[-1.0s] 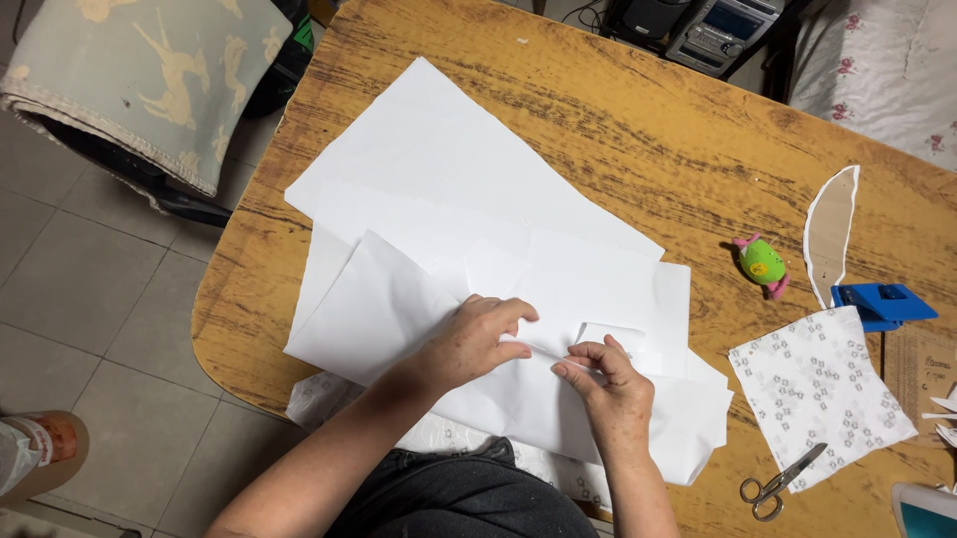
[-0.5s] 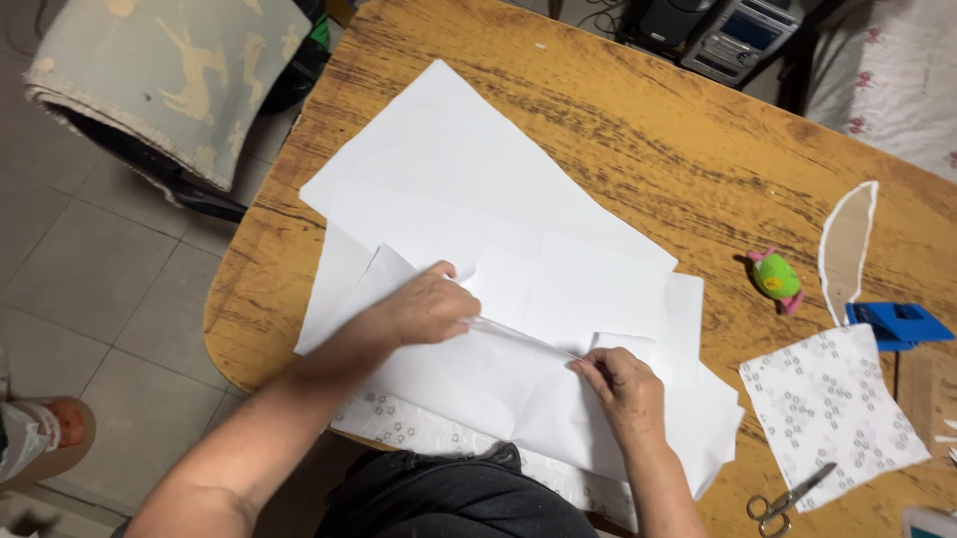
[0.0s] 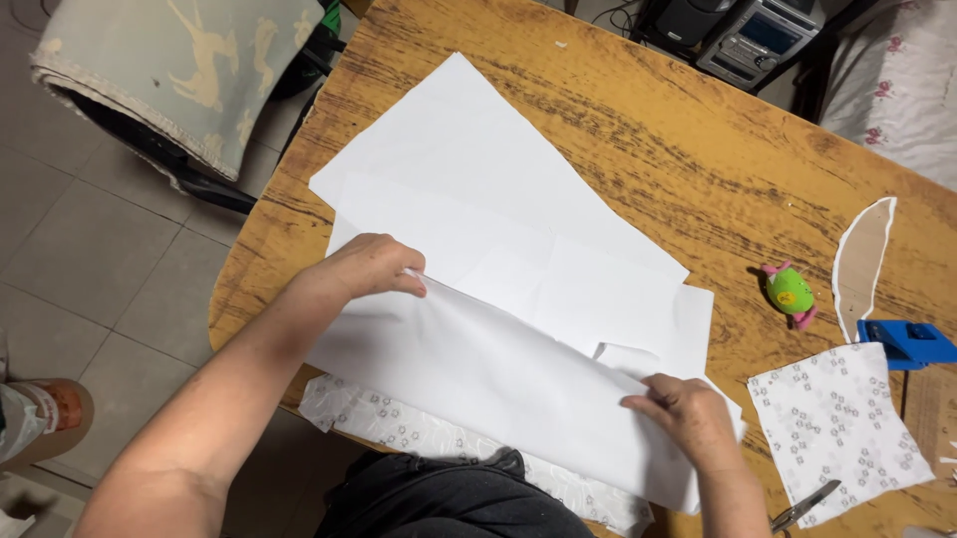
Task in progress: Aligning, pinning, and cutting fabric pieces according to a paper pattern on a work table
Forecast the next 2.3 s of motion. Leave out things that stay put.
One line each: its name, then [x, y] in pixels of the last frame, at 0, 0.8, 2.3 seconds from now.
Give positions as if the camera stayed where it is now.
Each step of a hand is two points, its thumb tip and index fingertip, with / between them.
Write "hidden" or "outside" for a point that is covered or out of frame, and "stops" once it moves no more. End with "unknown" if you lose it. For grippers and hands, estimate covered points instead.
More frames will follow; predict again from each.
left hand: [422, 292]/[404, 285] [379, 252]/[371, 233] [423, 260]/[420, 250]
right hand: [628, 405]/[637, 388] [677, 385]/[702, 372] [589, 388]/[618, 350]

